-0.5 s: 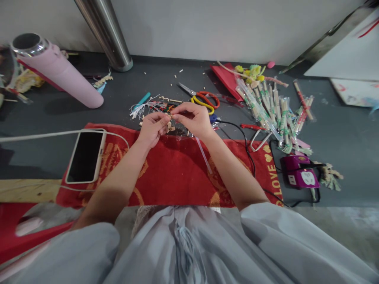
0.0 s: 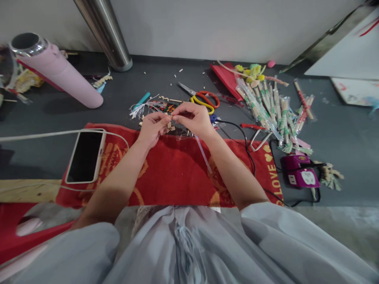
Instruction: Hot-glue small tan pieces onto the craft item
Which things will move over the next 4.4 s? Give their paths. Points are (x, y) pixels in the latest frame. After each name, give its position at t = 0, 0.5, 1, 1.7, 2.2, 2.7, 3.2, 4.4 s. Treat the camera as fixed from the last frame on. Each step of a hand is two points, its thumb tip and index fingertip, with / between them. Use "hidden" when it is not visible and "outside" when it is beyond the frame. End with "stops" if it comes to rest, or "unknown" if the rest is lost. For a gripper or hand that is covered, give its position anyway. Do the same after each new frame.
right hand: (171, 117)/(172, 117) (171, 117)/(173, 117) (173, 117)/(174, 119) (174, 117)/(174, 117) (172, 118)/(172, 118) (171, 119)/(172, 121) (172, 117)/(174, 120) (179, 126)/(180, 125)

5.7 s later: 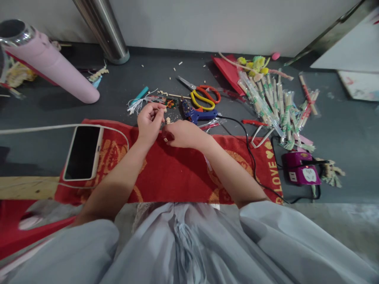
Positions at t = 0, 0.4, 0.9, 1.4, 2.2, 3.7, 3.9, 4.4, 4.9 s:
small tan piece: (168, 121) (171, 124) (170, 109) stops
left hand: (165, 107)/(164, 108) (166, 107)/(165, 109) (169, 107)/(170, 112) (172, 111)/(171, 114) (171, 112)/(168, 111) (171, 115)/(165, 108) (170, 115)/(165, 108) (170, 114)/(165, 108) (170, 115)/(171, 106)
right hand: (170, 139)/(166, 139) (171, 129)/(168, 128) (169, 112)/(170, 110) (171, 111)/(170, 111) (171, 112)/(172, 114) (170, 113)/(171, 112) stops

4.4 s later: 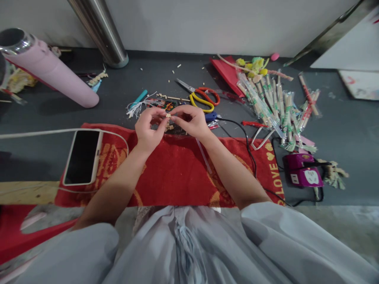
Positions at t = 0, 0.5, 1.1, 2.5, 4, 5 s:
small tan craft item: (168, 115) (169, 115) (171, 115) (182, 105) (172, 109) (162, 113)
small tan piece: (169, 115) (170, 115) (172, 115) (182, 105) (173, 109) hidden
left hand: (169, 118)/(164, 112) (169, 119)/(169, 110) (168, 120)/(171, 113) (131, 98)/(137, 107) (163, 107)/(159, 115) (163, 113)/(159, 118)
right hand: (169, 118)/(169, 116) (170, 116)/(167, 115) (170, 118)/(169, 117) (183, 104)/(175, 108) (174, 109)/(171, 112) (167, 125)/(164, 123)

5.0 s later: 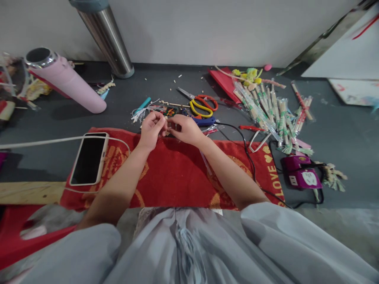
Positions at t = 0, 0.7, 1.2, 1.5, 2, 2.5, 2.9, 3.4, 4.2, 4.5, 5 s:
small tan craft item: (165, 118) (152, 115) (162, 118) (167, 119) (170, 118) stops
small tan piece: (169, 129) (169, 127) (171, 120) (170, 119) (172, 118) hidden hidden hidden (172, 118) stops
left hand: (166, 118)/(162, 122) (153, 110)/(151, 114) (169, 121)/(165, 111) (171, 121)/(171, 115) (170, 120)/(172, 117) (171, 122)/(172, 117) (173, 123)/(173, 118) (173, 123)/(173, 119) (169, 119)/(169, 117) (170, 118)/(168, 119) (171, 119)/(171, 117)
right hand: (169, 129)/(166, 127) (167, 128)/(166, 127) (169, 121)/(167, 120) (169, 119)/(168, 120) (172, 117)/(175, 129) (170, 118)/(172, 128) (170, 119)/(173, 129) (170, 119)/(173, 130) (169, 119)/(169, 124) (169, 121)/(170, 124) (172, 122)/(172, 123)

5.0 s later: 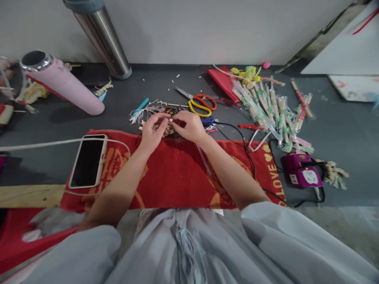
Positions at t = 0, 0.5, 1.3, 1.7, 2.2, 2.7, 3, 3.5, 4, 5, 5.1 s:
small tan craft item: (169, 120) (169, 120) (168, 120) (169, 119) (169, 120) (170, 122) (172, 121) (170, 118) (170, 116) (173, 138) (173, 139)
left hand: (170, 120)/(169, 117) (170, 120)/(168, 120) (169, 120)/(165, 122) (168, 119)/(164, 121) (169, 119)/(165, 121) (173, 122)/(166, 122) (173, 122)/(167, 120) (171, 119)/(171, 118) (170, 117)/(172, 116) (177, 138)/(173, 139) (178, 140)/(173, 142)
right hand: (170, 123)/(170, 124) (169, 122)/(171, 123) (167, 122)/(167, 120) (170, 119)/(169, 121) (171, 121)/(170, 122) (173, 123)/(174, 124) (181, 115)/(181, 117) (176, 110)/(185, 122) (178, 110)/(185, 121) (173, 144)/(173, 134) (172, 146)/(171, 136)

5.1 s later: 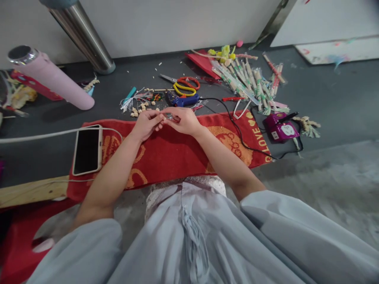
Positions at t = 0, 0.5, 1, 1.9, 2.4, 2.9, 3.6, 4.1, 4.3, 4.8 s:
blue hot glue gun: (178, 100) (178, 100) (178, 100) (178, 100) (177, 99) (185, 79) (170, 82) (168, 90) stops
small tan craft item: (163, 115) (166, 116) (165, 119) (157, 109) (159, 111) (158, 111) (150, 103) stops
left hand: (167, 115)/(164, 119) (168, 117)/(166, 121) (169, 121)/(165, 123) (156, 109)/(154, 114) (159, 111)/(157, 114) (159, 111)/(156, 114) (151, 103)/(150, 109) (149, 102)/(148, 107) stops
right hand: (163, 121)/(161, 115) (165, 118)/(165, 115) (165, 122)/(164, 120) (188, 104)/(182, 97) (189, 102)/(183, 95) (191, 97)/(191, 81) (171, 95)/(171, 105) (170, 104)/(175, 114) stops

